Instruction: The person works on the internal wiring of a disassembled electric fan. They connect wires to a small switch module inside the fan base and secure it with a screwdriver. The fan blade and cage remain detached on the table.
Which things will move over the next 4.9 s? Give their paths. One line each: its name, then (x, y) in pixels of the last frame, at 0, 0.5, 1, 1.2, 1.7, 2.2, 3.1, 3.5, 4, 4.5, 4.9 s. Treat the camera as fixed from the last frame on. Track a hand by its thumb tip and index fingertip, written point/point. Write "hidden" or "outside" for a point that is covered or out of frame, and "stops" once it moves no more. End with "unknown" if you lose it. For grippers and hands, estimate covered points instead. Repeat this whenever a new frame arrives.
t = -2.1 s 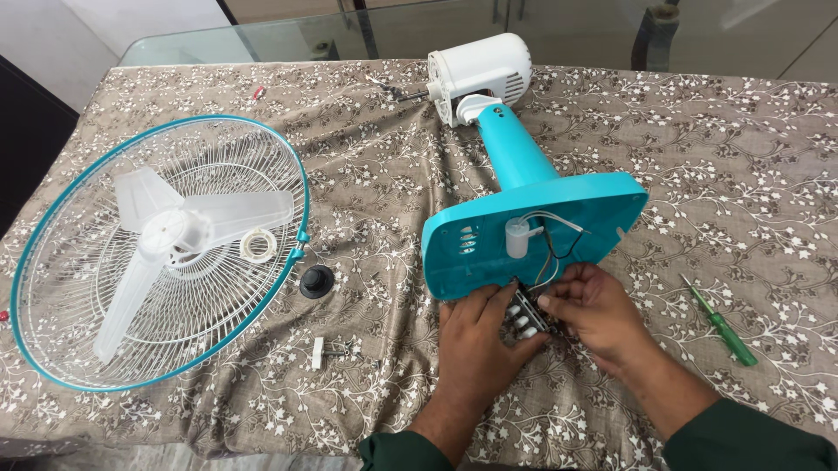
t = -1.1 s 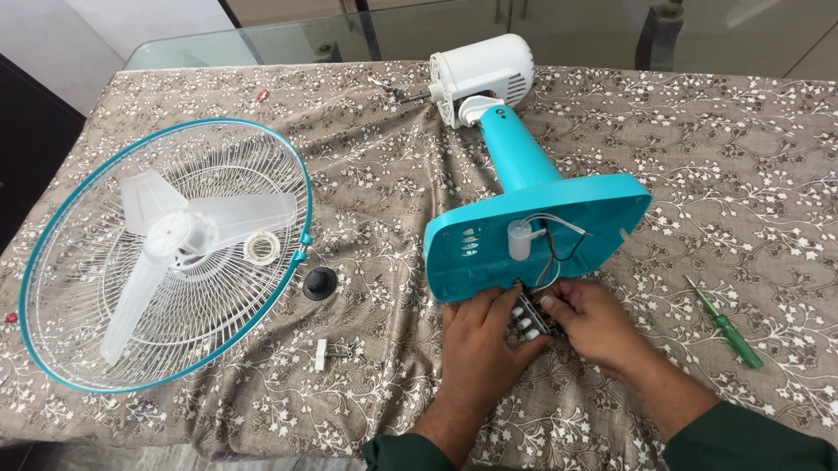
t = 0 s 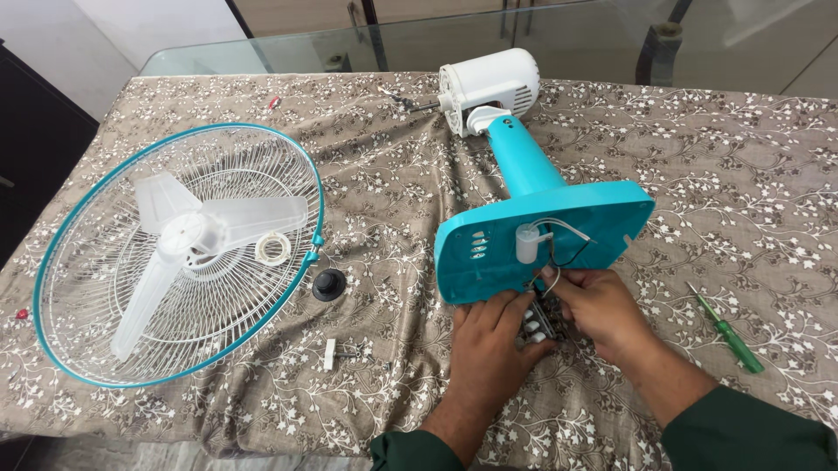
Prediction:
push-button switch module: (538, 322) (522, 310) (522, 306) (522, 305) (531, 319) (511, 296) stops
thin yellow wire: (553, 267) (564, 269) (558, 281) (558, 281) (566, 287) (578, 285) (570, 277) stops
left hand: (553, 353)/(530, 294) (540, 337)/(505, 285) (541, 333)/(508, 281) (541, 333)/(509, 283) (553, 335)/(524, 288) (579, 299)/(579, 303) (581, 287)/(586, 306) stops
right hand: (547, 273)/(545, 292) (570, 283)/(564, 289) (560, 300)/(554, 306) (561, 305)/(557, 315) (576, 310)/(573, 307) (592, 306)/(595, 303) (594, 314)/(601, 293) (596, 300)/(595, 302) (601, 287)/(598, 312) (593, 304)/(596, 299) (606, 302)/(603, 303)

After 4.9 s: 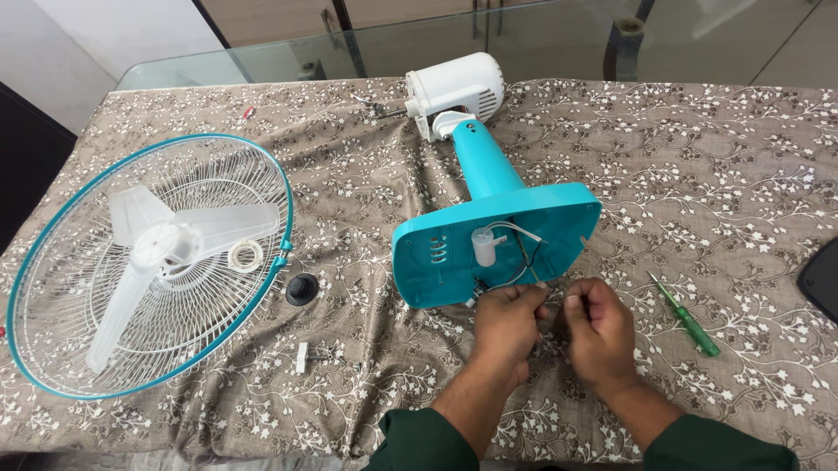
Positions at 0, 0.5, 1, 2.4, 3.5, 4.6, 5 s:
push-button switch module: (474, 296) (482, 301) (490, 307) stops
left hand: (543, 284)/(546, 303) (538, 292)/(533, 306) (496, 325)/(466, 280) (509, 323)/(468, 287) stops
right hand: (568, 295)/(566, 297) (543, 273)/(540, 294) (530, 287)/(529, 284) (524, 291)/(521, 284) stops

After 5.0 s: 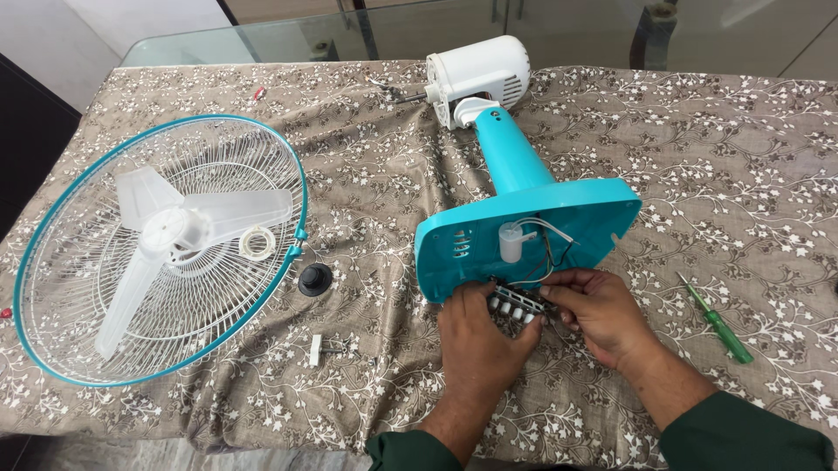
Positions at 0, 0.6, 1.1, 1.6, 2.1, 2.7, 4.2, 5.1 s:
thin yellow wire: (549, 271) (550, 271) (550, 271) (553, 276) (565, 279) (567, 274) stops
left hand: (536, 325)/(490, 283) (537, 325)/(492, 285) (536, 325)/(492, 284) (534, 326)/(491, 282) (545, 324)/(515, 294) (584, 288)/(580, 301) (568, 281)/(567, 302) (564, 282)/(562, 305)
right hand: (548, 291)/(545, 286) (548, 293)/(543, 285) (550, 293)/(546, 285) (557, 298)/(561, 282) (579, 300)/(592, 285) (586, 303)/(609, 291) (581, 284)/(582, 299) (575, 290)/(580, 289)

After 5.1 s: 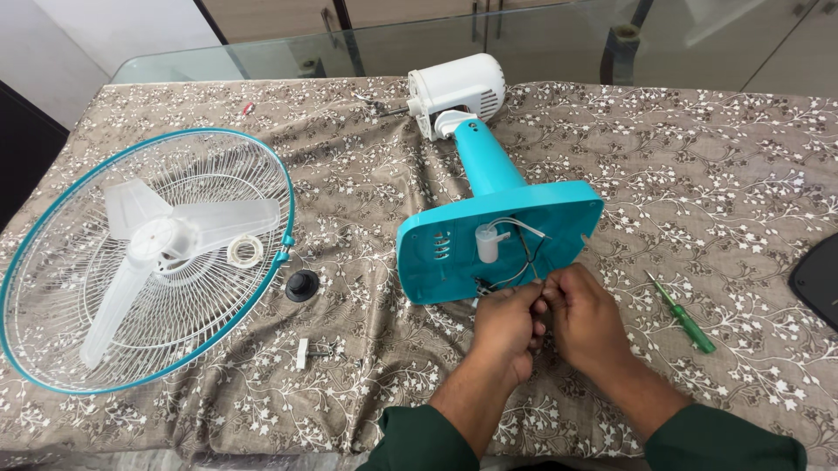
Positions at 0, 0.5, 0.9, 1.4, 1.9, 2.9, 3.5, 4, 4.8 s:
push-button switch module: (483, 289) (483, 289) (483, 289) (497, 304) (501, 306) stops
left hand: (538, 280)/(536, 302) (534, 286)/(536, 302) (536, 300)/(541, 311) (507, 317)/(481, 282) (519, 328)/(471, 272) (523, 324)/(473, 275) stops
right hand: (548, 288)/(553, 286) (552, 270)/(534, 290) (536, 278)/(533, 292) (535, 287)/(530, 284) stops

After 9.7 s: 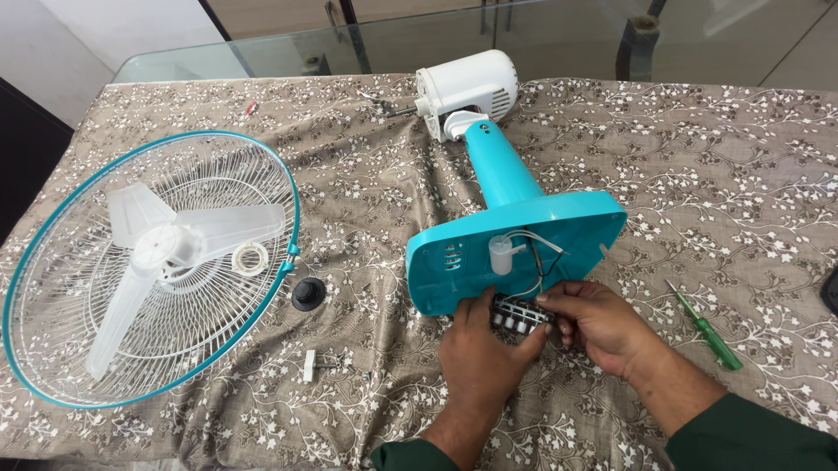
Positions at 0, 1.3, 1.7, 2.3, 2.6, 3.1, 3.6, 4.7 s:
push-button switch module: (520, 317) (514, 317) (518, 316) (516, 315) (516, 321) (533, 327) (526, 322) (468, 293)
thin yellow wire: (541, 284) (544, 288) (556, 282) (545, 287) (551, 285) (540, 288) (539, 283) (504, 276)
left hand: (544, 331)/(489, 287) (541, 329)/(488, 286) (541, 332)/(485, 283) (540, 335)/(489, 280) (541, 339)/(491, 281) (553, 351)/(504, 291) (551, 349)/(501, 293) (472, 329)/(444, 292)
right hand: (544, 300)/(543, 304) (543, 311)/(542, 311) (566, 299)/(550, 303) (557, 307)/(554, 305) (571, 299)/(569, 300) (551, 314)/(548, 308) (558, 333)/(544, 306) (489, 314)/(486, 300)

